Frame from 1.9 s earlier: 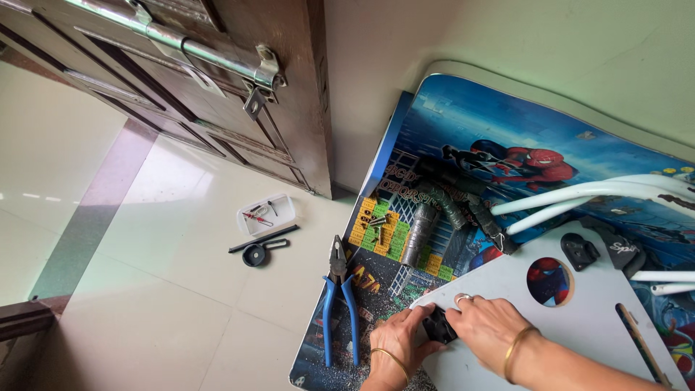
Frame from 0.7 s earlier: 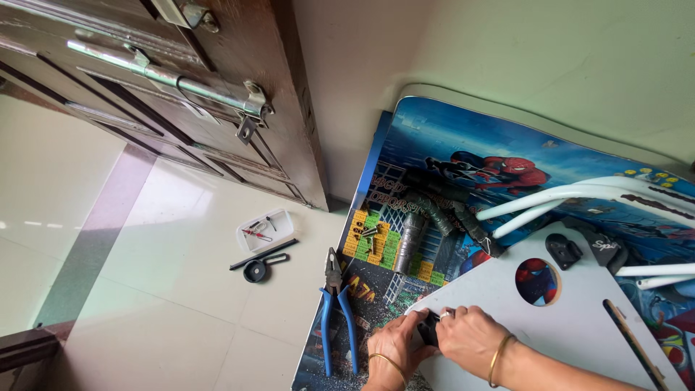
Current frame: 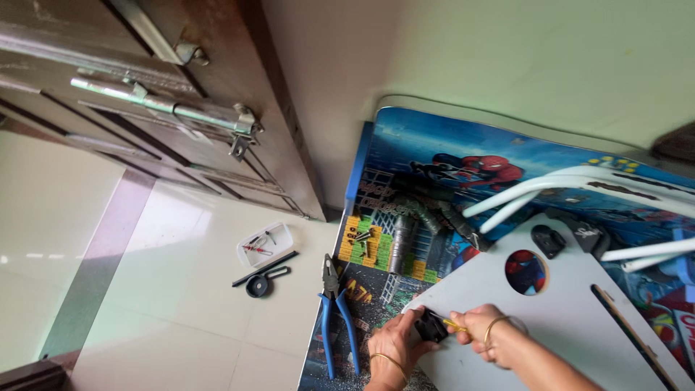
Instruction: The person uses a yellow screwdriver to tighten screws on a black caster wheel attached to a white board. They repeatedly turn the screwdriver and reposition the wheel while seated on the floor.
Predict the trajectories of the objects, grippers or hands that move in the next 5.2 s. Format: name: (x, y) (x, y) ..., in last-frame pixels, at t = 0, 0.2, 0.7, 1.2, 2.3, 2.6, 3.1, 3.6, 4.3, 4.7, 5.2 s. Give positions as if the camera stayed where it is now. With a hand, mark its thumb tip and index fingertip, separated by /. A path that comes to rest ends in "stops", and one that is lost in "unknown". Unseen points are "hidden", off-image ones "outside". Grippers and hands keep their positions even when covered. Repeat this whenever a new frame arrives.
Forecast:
yellow screwdriver: (454, 326) (456, 335) (465, 387) (478, 368) (450, 329) (460, 318) (408, 318) (406, 320) (444, 329) (433, 328) (430, 330)
left hand: (438, 347)/(420, 308) (424, 353)/(412, 313) (426, 378)/(420, 362) (429, 377)/(423, 364) (443, 358)/(423, 309) (435, 359)/(420, 312) (430, 361)/(397, 317) (426, 363)/(395, 318) (427, 360)/(405, 323) stops
right hand: (451, 312)/(453, 329) (460, 320)/(455, 342) (457, 390)/(456, 376) (459, 373)/(460, 369) (448, 340)/(456, 329) (445, 329)/(451, 323) (415, 325)/(413, 310) (414, 327)/(414, 313) (450, 335)/(440, 316) (444, 340)/(440, 328) (438, 342)/(435, 329)

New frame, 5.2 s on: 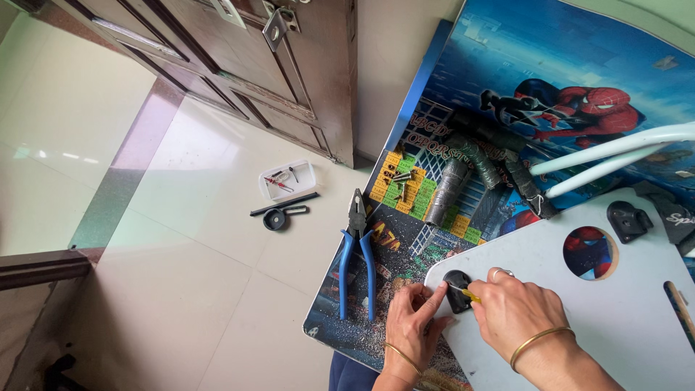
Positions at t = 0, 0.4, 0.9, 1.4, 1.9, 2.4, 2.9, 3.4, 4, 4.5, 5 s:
yellow screwdriver: (468, 293) (463, 292) (462, 290) (466, 291) (516, 307) (520, 315) (497, 286) (483, 277) (492, 271) (481, 299) (470, 290)
left hand: (451, 323)/(444, 283) (450, 324)/(445, 284) (449, 321)/(443, 282) (450, 319)/(442, 282) (444, 289)/(444, 283) (444, 284)/(438, 286) (445, 289)/(437, 292) (448, 291)/(438, 288) (450, 287)/(438, 289) (445, 298)/(442, 277) (445, 299)/(444, 278)
right hand: (476, 308)/(475, 293) (470, 304)/(478, 297) (473, 301)/(482, 306) (468, 295)/(488, 306) (514, 311)/(521, 303) (508, 311)/(518, 308) (477, 289)/(480, 279) (453, 289)/(474, 280) (508, 282)/(514, 285) (486, 308)/(493, 296) (476, 299)/(488, 294)

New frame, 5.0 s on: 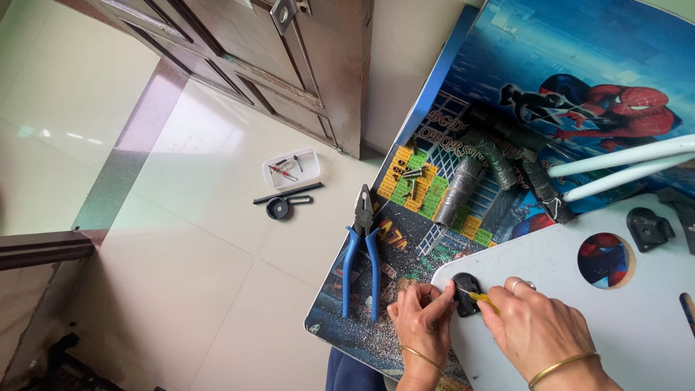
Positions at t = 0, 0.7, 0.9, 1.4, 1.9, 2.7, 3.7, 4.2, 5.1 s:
yellow screwdriver: (480, 298) (467, 294) (470, 291) (461, 289) (463, 289) (473, 298) (473, 290) (475, 288) (475, 294)
left hand: (453, 305)/(453, 283) (453, 306)/(452, 285) (454, 306)/(453, 284) (452, 307)/(453, 286) (448, 308)/(447, 283) (463, 286)/(476, 297) (464, 281)/(471, 297) stops
right hand: (486, 308)/(499, 302) (493, 314)/(483, 297) (487, 304)/(493, 302) (487, 305)/(485, 298) (479, 305)/(485, 295) (498, 323)/(485, 299) (495, 310)/(496, 296) (498, 308)/(498, 295) (502, 319)/(495, 292)

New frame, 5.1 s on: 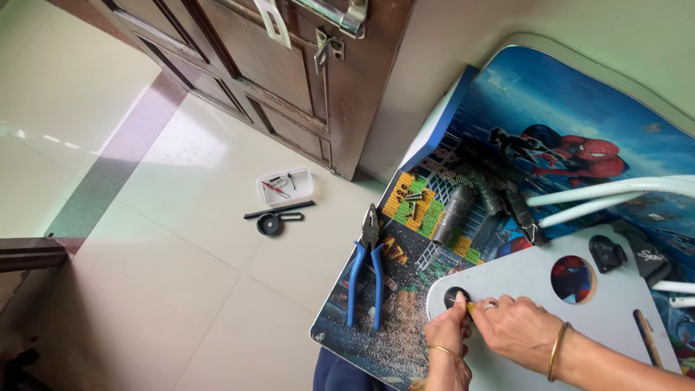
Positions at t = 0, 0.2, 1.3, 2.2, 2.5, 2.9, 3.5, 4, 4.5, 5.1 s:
yellow screwdriver: (470, 307) (472, 310) (467, 316) hidden hidden (464, 306) (465, 302) (481, 297) (464, 295) (460, 296)
left hand: (460, 295)/(467, 315) (462, 296)/(471, 315) (458, 295)/(469, 312) (456, 288)/(456, 312) (451, 289)/(450, 311) (465, 340)/(428, 308) (466, 308)/(479, 322) (452, 310)/(447, 311) (451, 320)/(429, 284) (448, 321)/(430, 283)
right hand: (494, 330)/(487, 305) (480, 311)/(491, 317) (475, 336)/(484, 324) (470, 316)/(477, 319) (475, 325)/(478, 321) (480, 332)/(483, 320) (467, 305)/(478, 313) (484, 300)/(489, 293) (485, 301)/(479, 289) (479, 309)/(481, 304)

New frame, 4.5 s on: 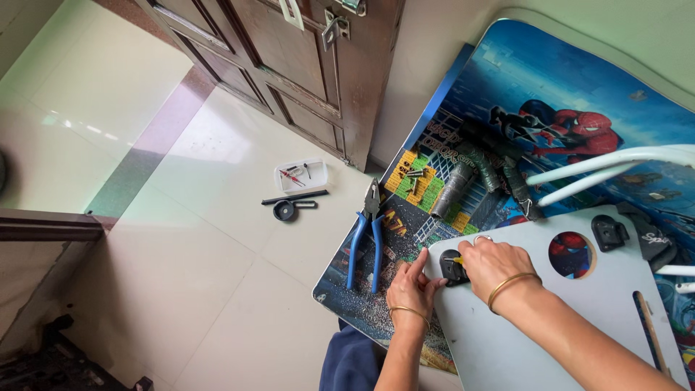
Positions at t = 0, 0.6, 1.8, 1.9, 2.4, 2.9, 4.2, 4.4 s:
yellow screwdriver: (458, 260) (456, 262) hidden hidden hidden hidden (483, 254) (491, 277)
left hand: (446, 284)/(426, 250) (442, 285)/(427, 249) (438, 283)/(426, 248) (439, 282)/(425, 247) (441, 283)/(427, 247) (441, 281)/(427, 246) (426, 270)/(424, 237) (417, 187)/(412, 182)
right hand: (478, 264)/(474, 255) (473, 274)/(476, 270) (463, 276)/(466, 266) (462, 274)/(467, 269) (467, 274)/(470, 266) (457, 271)/(464, 268) (483, 261)/(494, 264) (510, 279)/(516, 283)

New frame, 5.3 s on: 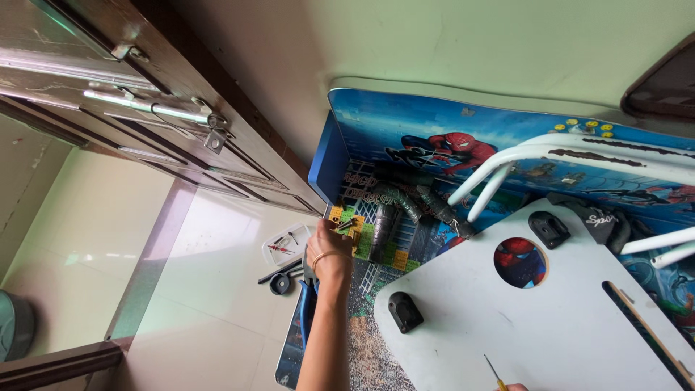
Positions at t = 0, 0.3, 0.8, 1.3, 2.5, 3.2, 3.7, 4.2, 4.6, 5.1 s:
yellow screwdriver: (500, 382) (482, 374) (459, 340) (441, 315) (449, 317) (436, 325) (433, 317) (427, 321) (418, 315) (419, 316)
left hand: (345, 236)/(333, 226) (412, 344)/(402, 312) (429, 362)/(406, 329) (422, 352)/(382, 297) (419, 378)/(377, 299) unknown
right hand: (479, 372)/(482, 374) (460, 370)/(459, 370) (442, 349)/(444, 346) (427, 323)/(429, 318) (447, 326)/(448, 312) (439, 333)/(441, 320) (435, 325)/(438, 312) (432, 329)/(439, 321) (421, 315)/(438, 313) (424, 316)/(440, 309)

